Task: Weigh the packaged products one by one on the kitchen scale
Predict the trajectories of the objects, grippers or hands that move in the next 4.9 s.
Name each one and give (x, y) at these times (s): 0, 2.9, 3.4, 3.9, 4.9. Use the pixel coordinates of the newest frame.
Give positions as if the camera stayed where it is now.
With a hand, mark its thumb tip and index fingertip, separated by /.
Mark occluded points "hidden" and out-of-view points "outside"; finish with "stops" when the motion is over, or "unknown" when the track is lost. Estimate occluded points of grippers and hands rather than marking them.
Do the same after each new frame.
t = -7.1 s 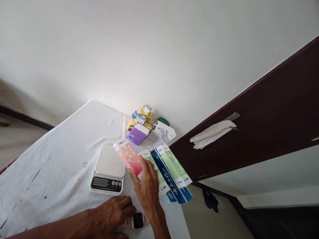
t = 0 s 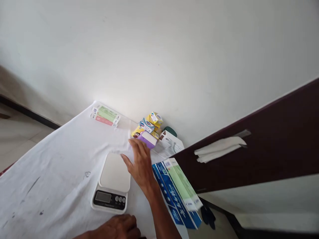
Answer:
green and white flat carton: (182, 184) (108, 110) stops
blue toothpaste carton: (172, 195) hidden (178, 195) (175, 194) (116, 173)
right hand: (124, 152)/(128, 138) (109, 114)/(114, 105) (149, 166)/(155, 154) (171, 188)/(174, 179) (125, 181)/(124, 166)

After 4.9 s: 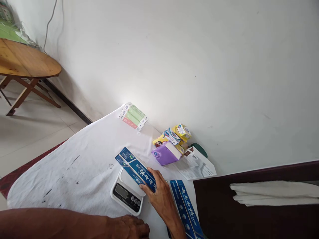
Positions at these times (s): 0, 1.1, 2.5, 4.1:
blue toothpaste carton: (138, 171) (122, 126) stops
blue toothpaste carton: (186, 209) (186, 209) (136, 169) (125, 122)
right hand: (144, 182)/(146, 168) (133, 144)/(139, 132) (136, 178)/(140, 163) (157, 158)/(162, 149)

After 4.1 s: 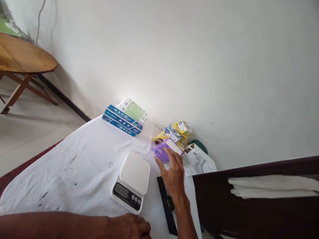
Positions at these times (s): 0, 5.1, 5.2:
black and silver PRO box: (168, 204) (138, 148) (137, 162)
right hand: (158, 157)/(163, 147) (142, 155)/(144, 146) (142, 169)/(143, 159)

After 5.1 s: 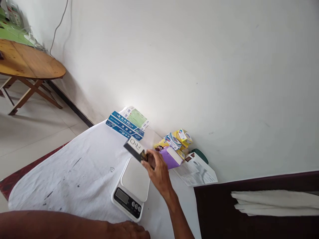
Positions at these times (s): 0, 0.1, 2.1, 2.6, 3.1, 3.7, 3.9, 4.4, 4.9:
blue toothpaste carton: (126, 125) (126, 125) (126, 125) (123, 125) (134, 165) (140, 176) (143, 178) (204, 227) (201, 230)
black and silver PRO box: (140, 153) (139, 167) (192, 232) stops
right hand: (143, 160)/(146, 151) (143, 174)/(145, 165) (146, 155)/(147, 147) (124, 128)/(127, 122) (136, 173)/(140, 162) (135, 186)/(144, 167) (139, 189)/(145, 173) (199, 232)/(208, 226) (195, 228)/(211, 223)

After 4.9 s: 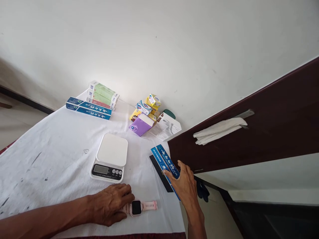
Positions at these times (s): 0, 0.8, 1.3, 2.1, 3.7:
blue toothpaste carton: (89, 109) (87, 109) (105, 115) (120, 155) (179, 173)
blue toothpaste carton: (167, 167) (144, 158) stops
right hand: (166, 168)/(177, 160) (88, 114)/(90, 106) (109, 123)/(113, 114) (122, 154)/(129, 137) (156, 150)/(160, 142)

